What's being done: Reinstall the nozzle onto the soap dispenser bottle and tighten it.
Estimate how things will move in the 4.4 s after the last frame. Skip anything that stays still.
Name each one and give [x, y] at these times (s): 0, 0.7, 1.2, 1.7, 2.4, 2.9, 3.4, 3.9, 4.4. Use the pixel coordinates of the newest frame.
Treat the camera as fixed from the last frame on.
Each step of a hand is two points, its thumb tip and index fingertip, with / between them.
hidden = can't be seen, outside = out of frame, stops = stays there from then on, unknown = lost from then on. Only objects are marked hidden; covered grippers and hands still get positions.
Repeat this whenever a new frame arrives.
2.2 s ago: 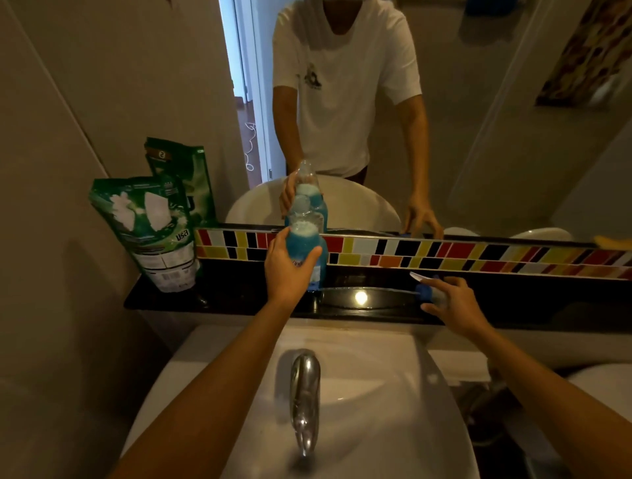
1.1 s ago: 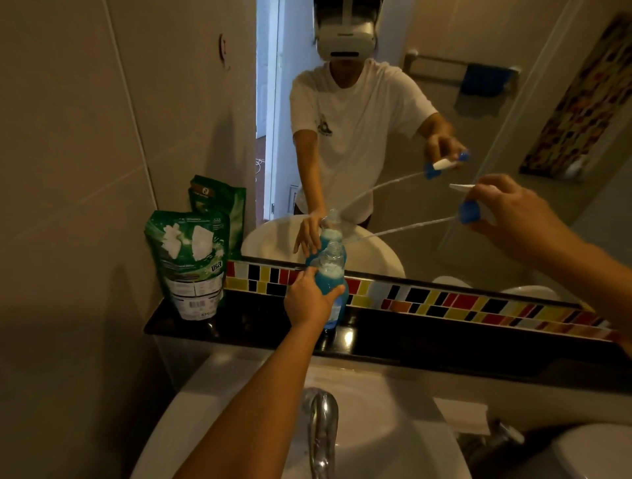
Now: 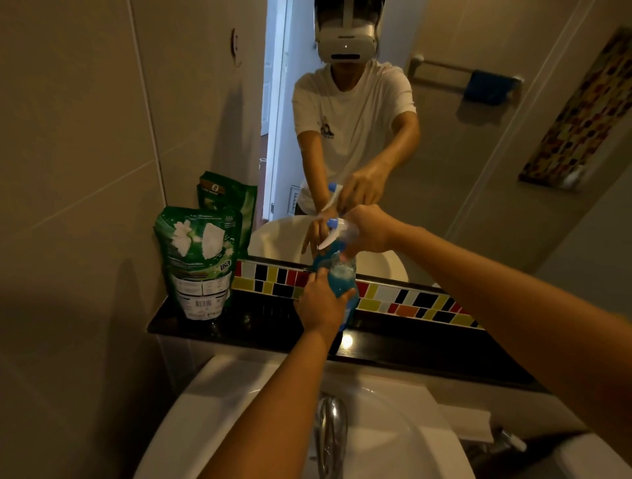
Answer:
right hand: [341, 255]/[342, 239] [349, 258]/[340, 238] [346, 259]/[338, 235] [343, 258]/[338, 239] [338, 261]/[335, 240] [346, 263]/[338, 241] [350, 266]/[327, 247] [350, 261]/[337, 255] [349, 260]/[334, 249]

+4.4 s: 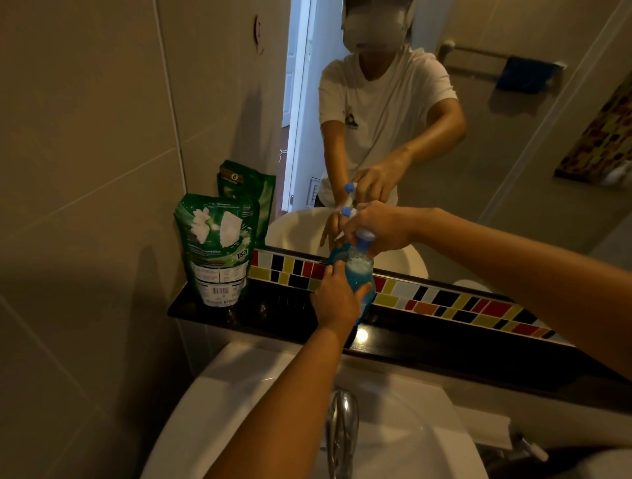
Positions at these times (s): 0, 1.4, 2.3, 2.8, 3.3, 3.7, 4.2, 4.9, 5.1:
clear bottle of blue soap: [359, 281] [359, 282] [359, 282] [360, 282] [361, 282] [360, 282] [360, 283] [357, 288] [353, 292]
left hand: [373, 282]/[348, 268] [373, 282]/[348, 269] [372, 283]/[347, 269] [371, 282]/[347, 268] [372, 283]/[347, 269] [372, 283]/[347, 269] [372, 282]/[347, 270] [370, 291]/[350, 272] [331, 303]/[334, 276]
right hand: [367, 253]/[352, 242] [371, 260]/[352, 246] [363, 255]/[355, 249] [363, 252]/[355, 246] [365, 255]/[356, 245] [363, 256]/[354, 247] [360, 250]/[353, 221] [367, 256]/[370, 219] [374, 308]/[370, 295]

